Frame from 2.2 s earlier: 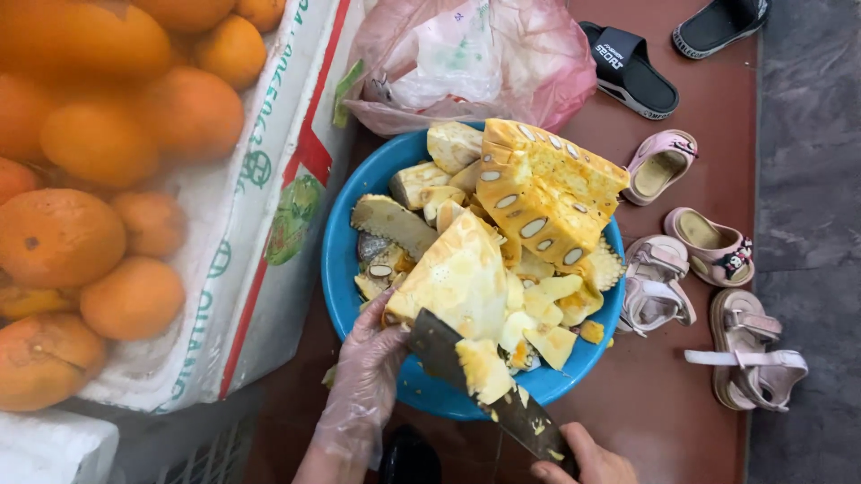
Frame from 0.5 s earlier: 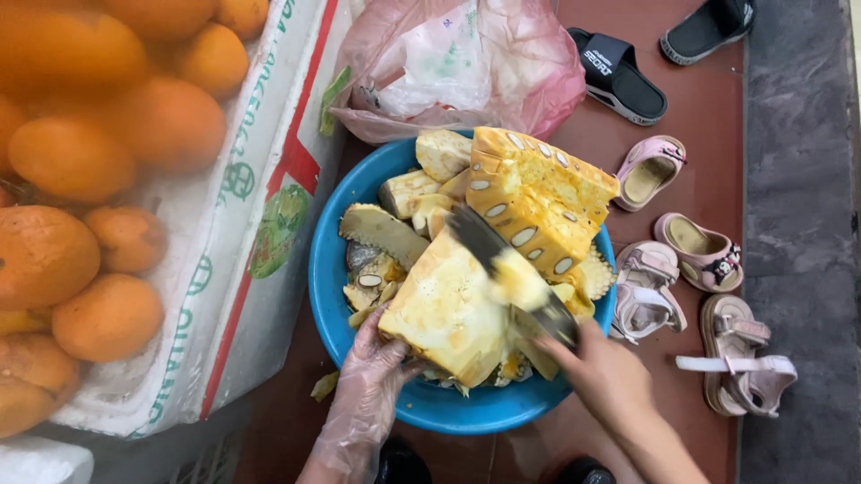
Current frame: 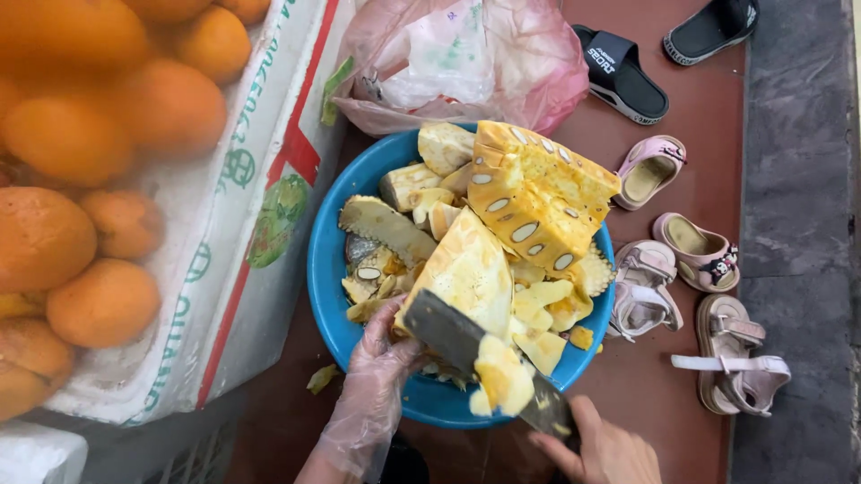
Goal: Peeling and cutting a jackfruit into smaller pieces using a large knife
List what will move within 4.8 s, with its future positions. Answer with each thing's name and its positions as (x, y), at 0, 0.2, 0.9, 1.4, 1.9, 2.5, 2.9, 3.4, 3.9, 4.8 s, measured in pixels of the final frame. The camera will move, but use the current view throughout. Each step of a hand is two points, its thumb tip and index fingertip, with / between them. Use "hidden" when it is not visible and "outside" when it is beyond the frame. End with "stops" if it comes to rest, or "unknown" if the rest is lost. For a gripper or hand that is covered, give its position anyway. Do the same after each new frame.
large knife: (504, 374) (495, 292) (509, 400) (473, 303) (505, 287) (512, 371) (497, 293) (559, 372) (607, 421) (648, 300)
peeled jackfruit wedge: (461, 280) (454, 303) (452, 282) (457, 288) (447, 296) (447, 278) (445, 287) (435, 280) (428, 278) (470, 304)
left hand: (423, 337)/(407, 296) (427, 345)/(412, 302) (407, 320)/(392, 283) (408, 320)/(395, 289) (399, 310)/(390, 284) (387, 296)/(391, 271) (385, 294)/(392, 278) (375, 280)/(378, 265) (368, 278)/(367, 263) (428, 287)/(429, 265)
right hand: (532, 433)/(572, 417) (515, 355)/(555, 359) (524, 453)/(555, 445) (498, 368)/(538, 369) (515, 346)/(553, 355) (534, 430)/(570, 423) (512, 351)/(549, 350) (614, 409)/(562, 456) (646, 457)/outside (595, 391)/(603, 363)

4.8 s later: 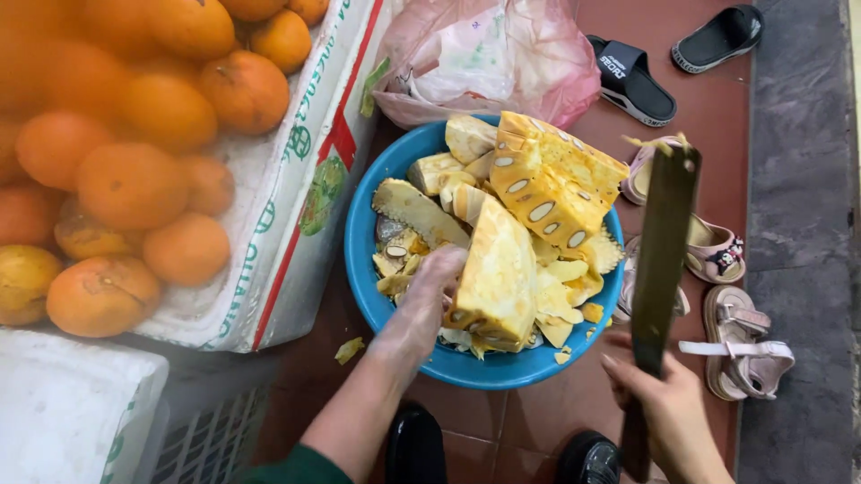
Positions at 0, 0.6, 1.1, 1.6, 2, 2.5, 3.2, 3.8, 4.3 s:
large knife: (659, 282) (697, 294) (667, 290) (652, 290) (601, 295) (569, 291) (549, 368) (557, 371) (559, 378)
peeled jackfruit wedge: (495, 276) (476, 298) (417, 271) (460, 264) (459, 246) (474, 229) (480, 255) (477, 262) (482, 262)
left hand: (460, 254)/(456, 244) (440, 286)/(452, 278) (382, 265)/(390, 251) (447, 254)/(436, 260) (472, 282)/(399, 235) (476, 250)/(458, 183) (512, 285)/(498, 228) (507, 294)/(501, 242) (532, 304)/(501, 239)
right hand: (608, 366)/(616, 342) (632, 368)/(634, 340) (630, 364)/(656, 321) (619, 366)/(642, 324) (584, 381)/(609, 328) (587, 378)/(589, 335) (592, 453)/(580, 446) (612, 453)/(602, 477) (612, 464)/(582, 466)

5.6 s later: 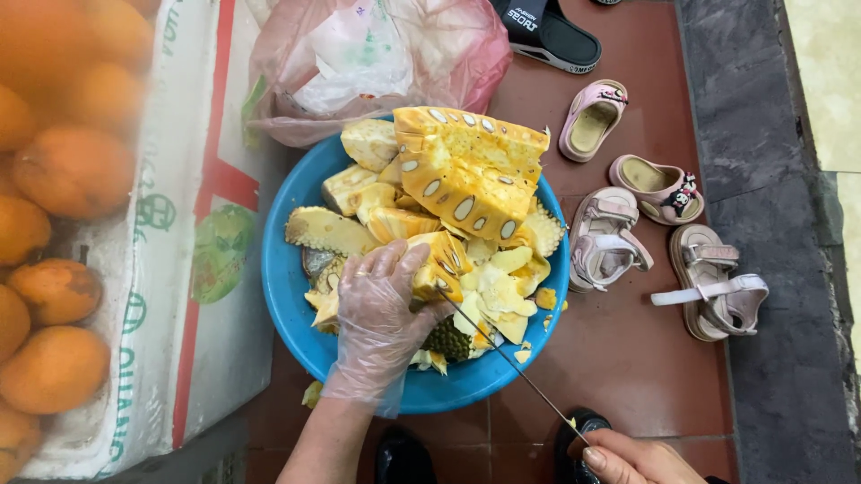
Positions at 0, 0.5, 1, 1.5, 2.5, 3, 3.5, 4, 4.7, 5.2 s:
large knife: (522, 374) (519, 364) (523, 356) (559, 240) (442, 178) (465, 182) (448, 178) (505, 159) (466, 299) (466, 314)
peeled jackfruit wedge: (401, 276) (401, 274) (397, 272) (394, 277) (378, 284) (377, 286) (375, 284) (373, 274) (402, 258) (405, 266)
small jackfruit piece with seed: hidden hidden hidden hidden (448, 278) (447, 283) (452, 280) (470, 282) (488, 299) (488, 299)
left hand: (452, 305)/(422, 247) (434, 290)/(432, 253) (438, 282)/(430, 252) (438, 293)/(429, 257) (442, 295)/(438, 263) (442, 295)/(436, 266) (440, 290)/(436, 261) (432, 288)/(426, 233) (434, 292)/(418, 238) (432, 288)/(427, 239)
right hand: (587, 450)/(576, 450) (584, 445)/(577, 438) (579, 427)/(582, 461) (540, 354)/(548, 330) (447, 278)/(460, 252) (448, 286)/(464, 259) (454, 281)/(463, 250) (482, 278)/(493, 245) (503, 379)/(498, 375) (505, 387)/(505, 383)

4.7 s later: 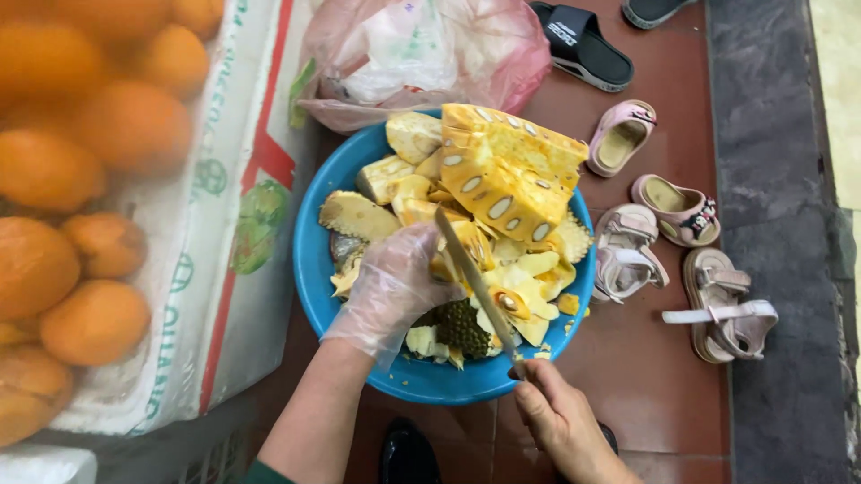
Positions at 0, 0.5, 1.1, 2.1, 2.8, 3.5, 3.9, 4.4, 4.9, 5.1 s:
large knife: (487, 302) (484, 317) (486, 327) (498, 349) (484, 330) (482, 311) (493, 326) (494, 311) (489, 295) (500, 318)
peeled jackfruit wedge: (430, 255) (434, 263) (433, 267) (429, 280) (433, 280) (424, 281) (423, 281) (433, 280) (434, 268) (433, 270)
left hand: (459, 292)/(448, 238) (457, 288)/(458, 240) (457, 294)/(454, 237) (466, 307)/(453, 248) (465, 300)/(452, 251) (460, 319)/(454, 253) (459, 323)/(452, 254) (463, 316)/(452, 251) (449, 299)/(440, 235) (446, 303)/(441, 239)
right hand: (520, 384)/(512, 381) (521, 393)/(518, 389) (514, 399)/(518, 406) (528, 432)/(535, 440) (503, 407)/(514, 420) (496, 377)/(507, 393) (505, 388)/(519, 408) (498, 371)/(513, 402) (501, 357)/(516, 389) (512, 376)/(523, 405)

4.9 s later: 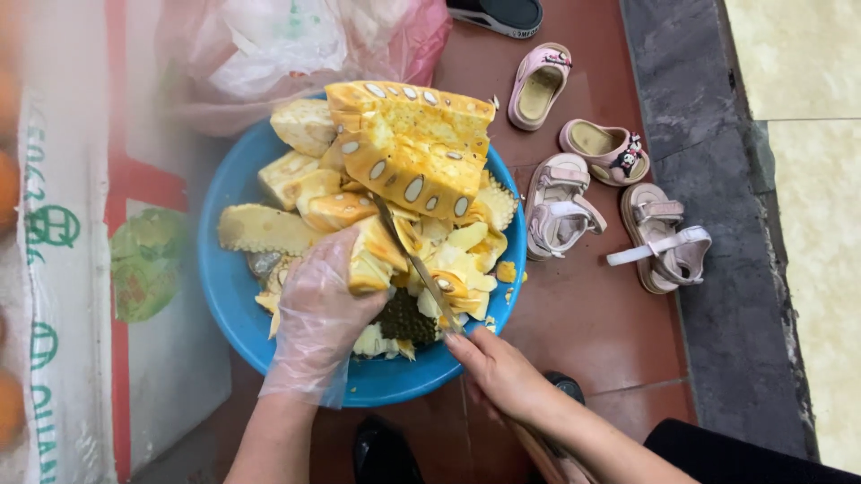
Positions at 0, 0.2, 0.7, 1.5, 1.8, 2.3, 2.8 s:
large knife: (425, 277) (441, 297) (419, 268) (445, 290) (418, 305) (395, 267) (436, 300)
peeled jackfruit wedge: (358, 262) (358, 265) (344, 253) (331, 248) (326, 246) (313, 243) (320, 242)
left hand: (382, 290)/(355, 226) (380, 295)/(359, 231) (370, 287)/(340, 219) (334, 281)/(314, 217) (331, 278)/(312, 217) (325, 270)/(305, 209) (322, 273)/(302, 210)
right hand: (446, 337)/(467, 365) (461, 353)/(478, 379) (441, 333)/(465, 357) (476, 346)/(474, 378) (446, 371)/(465, 389) (413, 321)/(443, 330) (465, 354)/(477, 402)

